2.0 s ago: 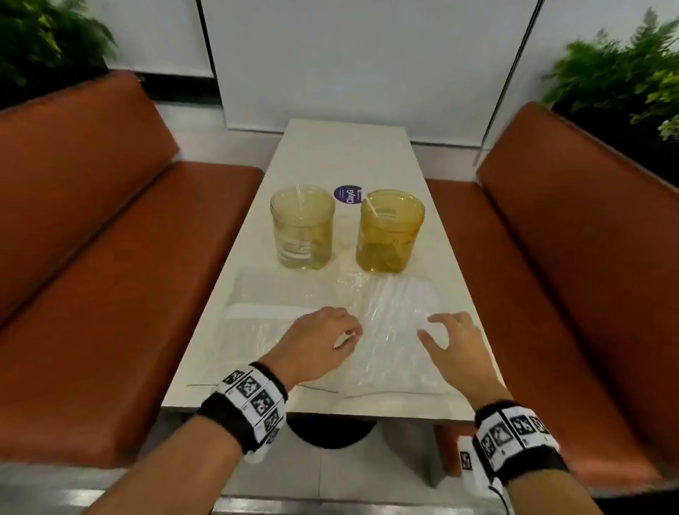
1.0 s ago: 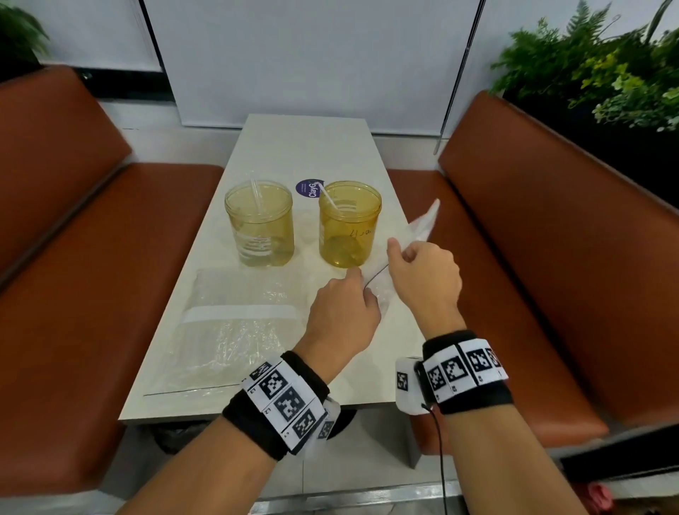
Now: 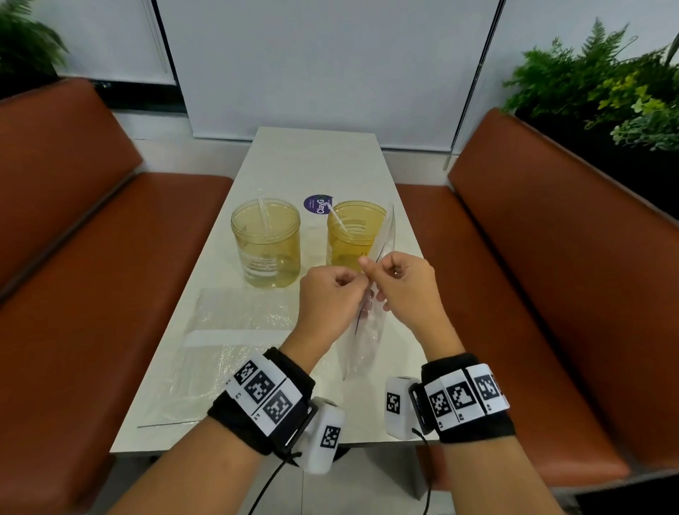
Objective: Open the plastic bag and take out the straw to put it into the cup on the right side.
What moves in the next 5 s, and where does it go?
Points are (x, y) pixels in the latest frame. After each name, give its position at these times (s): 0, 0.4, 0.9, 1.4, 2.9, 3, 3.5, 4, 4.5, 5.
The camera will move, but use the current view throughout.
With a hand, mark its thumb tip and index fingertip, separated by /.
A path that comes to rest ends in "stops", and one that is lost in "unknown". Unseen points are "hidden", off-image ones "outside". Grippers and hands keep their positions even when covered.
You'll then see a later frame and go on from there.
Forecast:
clear zip plastic bag: (370, 297) (374, 294) (372, 293) (366, 290) (354, 298) (357, 304) (353, 312) (344, 314) (340, 295) (328, 287)
bunch of wrapped straws: hidden hidden hidden hidden hidden hidden (326, 232) (306, 240) (332, 140) (370, 177)
single wrapped straw: hidden hidden hidden hidden hidden hidden hidden (330, 307) (344, 331) (316, 322)
left hand: (364, 275)/(369, 294) (367, 267)/(368, 285) (369, 269)/(371, 277) (352, 273)/(358, 277) (344, 282)/(333, 248) (366, 298)/(339, 248) (356, 248)/(351, 238) (331, 261)/(337, 252) (320, 256)/(313, 248) (306, 258)/(302, 249)
right hand: (361, 258)/(377, 281) (371, 255)/(371, 271) (376, 262)/(374, 274) (371, 267)/(379, 278) (381, 272)/(373, 265) (378, 259)/(369, 253) (304, 231)/(325, 210) (299, 258)/(320, 254) (319, 108)/(328, 112) (360, 162)/(370, 168)

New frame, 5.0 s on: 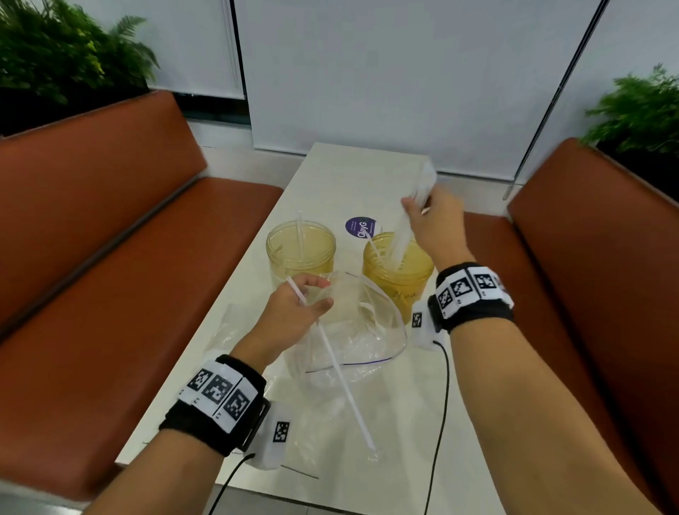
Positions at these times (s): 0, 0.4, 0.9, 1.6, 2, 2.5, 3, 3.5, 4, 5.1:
clear zip plastic bag: (350, 331) (346, 324) (347, 318) (339, 342) (347, 346) (342, 344) (336, 355) (341, 357) (340, 343) (343, 331)
bunch of wrapped straws: (412, 218) (399, 251) (399, 251) (399, 251) (399, 251) (399, 251) (399, 251) (399, 251) (399, 251) hidden
single wrapped straw: (333, 366) (317, 327) (314, 303) hidden hidden hidden hidden hidden hidden hidden
bunch of wrapped straws: hidden hidden hidden hidden (339, 333) (349, 276) (341, 237) (337, 236) (440, 106) (398, 251)
left hand: (332, 295)/(330, 283) (327, 284)/(327, 279) (327, 292)/(327, 272) (306, 319)/(330, 266) (300, 311)/(331, 280) (311, 313)/(324, 283) (367, 304)/(334, 292) (355, 298)/(349, 292) (350, 314)/(339, 293) (332, 285)/(340, 279)
right hand: (405, 196)/(415, 204) (389, 242)/(424, 225) (367, 244)/(356, 242) (341, 365)/(319, 339) (323, 349)/(321, 323) (327, 249)/(324, 255) (327, 189)/(325, 185) (300, 236)/(316, 253) (405, 69)/(407, 101) (419, 206)/(407, 231)

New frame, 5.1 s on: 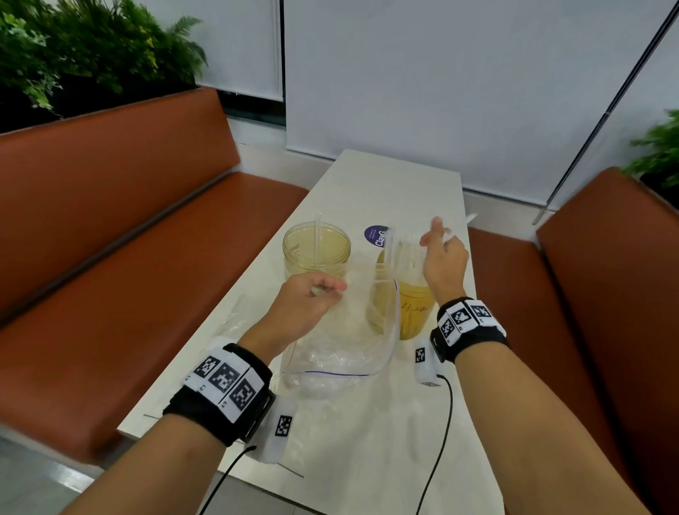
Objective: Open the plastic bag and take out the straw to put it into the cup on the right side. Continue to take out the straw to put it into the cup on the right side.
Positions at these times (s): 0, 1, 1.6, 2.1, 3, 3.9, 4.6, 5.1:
clear zip plastic bag: (345, 334) (342, 360) (334, 362) (340, 376) (341, 378) (338, 364) (342, 362) (340, 359)
bunch of wrapped straws: hidden hidden (334, 315) (331, 262) (321, 259) (431, 229) (410, 251) hidden
left hand: (340, 288)/(348, 283) (309, 300)/(342, 280) (305, 295)/(330, 293) (374, 320)/(347, 293) (350, 302)/(340, 275) (302, 317)/(327, 308) (309, 317)/(330, 307) (308, 318)/(334, 299)
right hand: (437, 220)/(423, 244) (357, 336)/(327, 324) (322, 328)/(313, 320) (312, 227)/(317, 249) (279, 280)/(298, 261) (414, 207)/(414, 214) (417, 200)/(435, 167) (386, 226)/(387, 235)

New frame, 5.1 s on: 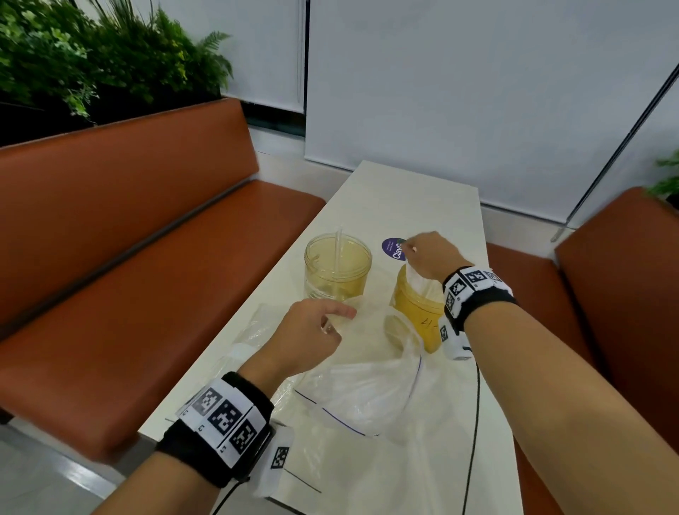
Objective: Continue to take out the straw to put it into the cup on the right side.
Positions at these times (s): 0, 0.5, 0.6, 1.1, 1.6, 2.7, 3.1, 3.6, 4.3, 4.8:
clear zip plastic bag: (363, 374) (382, 381) (382, 375) (376, 380) (375, 381) (370, 368) (375, 365) (383, 369) (376, 383) (374, 380)
bunch of wrapped straws: hidden hidden hidden hidden (370, 334) (464, 239) (449, 253) hidden hidden hidden
bunch of wrapped straws: hidden hidden hidden hidden hidden hidden hidden hidden (341, 375) (358, 334)
left hand: (332, 331)/(358, 313) (349, 335)/(365, 316) (353, 349)/(367, 313) (339, 355)/(366, 310) (322, 328)/(350, 321) (329, 338)/(349, 315) (329, 333)/(349, 314) (338, 336)/(360, 307) (325, 350)/(361, 309) (317, 334)/(346, 310)
right hand: (409, 241)/(409, 249) (439, 264)/(440, 260) (442, 259)/(443, 256) (377, 403)/(347, 359) (355, 342)/(349, 345) (467, 194)/(462, 210) (441, 228)/(477, 195) (427, 250)/(428, 247) (346, 405)/(334, 363) (341, 338)/(336, 333)

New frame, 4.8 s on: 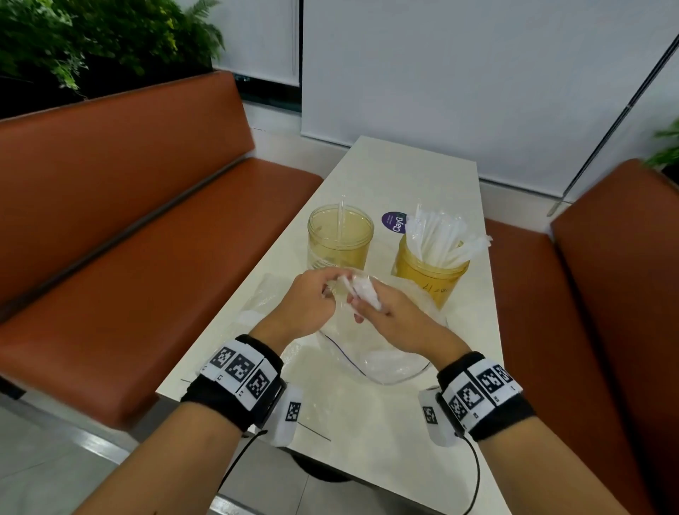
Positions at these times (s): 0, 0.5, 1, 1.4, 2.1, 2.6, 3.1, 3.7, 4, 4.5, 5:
bunch of wrapped straws: (364, 294) (430, 171) (464, 187) (446, 210) hidden hidden hidden hidden hidden hidden hidden
bunch of wrapped straws: hidden hidden hidden hidden hidden hidden hidden (366, 295) (425, 181) (451, 205) (444, 220)
bunch of wrapped straws: hidden hidden hidden hidden hidden hidden hidden hidden (363, 364) (367, 359) (376, 358)
right hand: (349, 298)/(343, 294) (469, 87)/(436, 121) (456, 134)/(466, 148) (432, 190)/(466, 169) (423, 215)/(437, 188) (399, 180)/(396, 197) (371, 379)/(346, 340) (360, 299)/(351, 310) (425, 140)/(412, 146) (451, 184)/(440, 188) (438, 214)/(444, 196)

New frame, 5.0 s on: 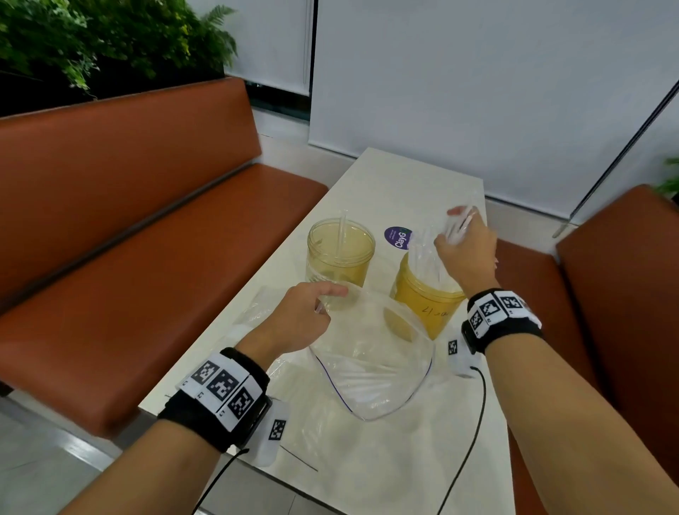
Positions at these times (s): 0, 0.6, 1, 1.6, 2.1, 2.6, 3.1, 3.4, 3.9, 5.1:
clear zip plastic bag: (371, 354) (376, 356) (378, 355) (371, 358) (386, 348) (393, 342) (366, 347) (349, 347) (315, 357) (334, 369)
bunch of wrapped straws: (369, 385) (374, 386) (374, 388) (373, 377) (372, 368) (376, 335) (373, 340) (367, 350) (465, 261) (442, 257)
left hand: (318, 313)/(347, 290) (322, 314)/(352, 290) (324, 318)/(355, 290) (331, 326)/(361, 292) (305, 306)/(321, 282) (353, 293)/(345, 305) (315, 285)/(315, 297) (308, 277)/(306, 291) (280, 290)/(283, 301) (315, 296)/(315, 308)
right hand: (441, 236)/(449, 217) (435, 223)/(433, 222) (427, 232)/(431, 236) (378, 409)/(351, 348) (359, 354)/(367, 366) (382, 322)/(381, 314) (356, 328)/(338, 316) (366, 311)/(359, 315) (489, 209)/(483, 221) (470, 196)/(452, 207)

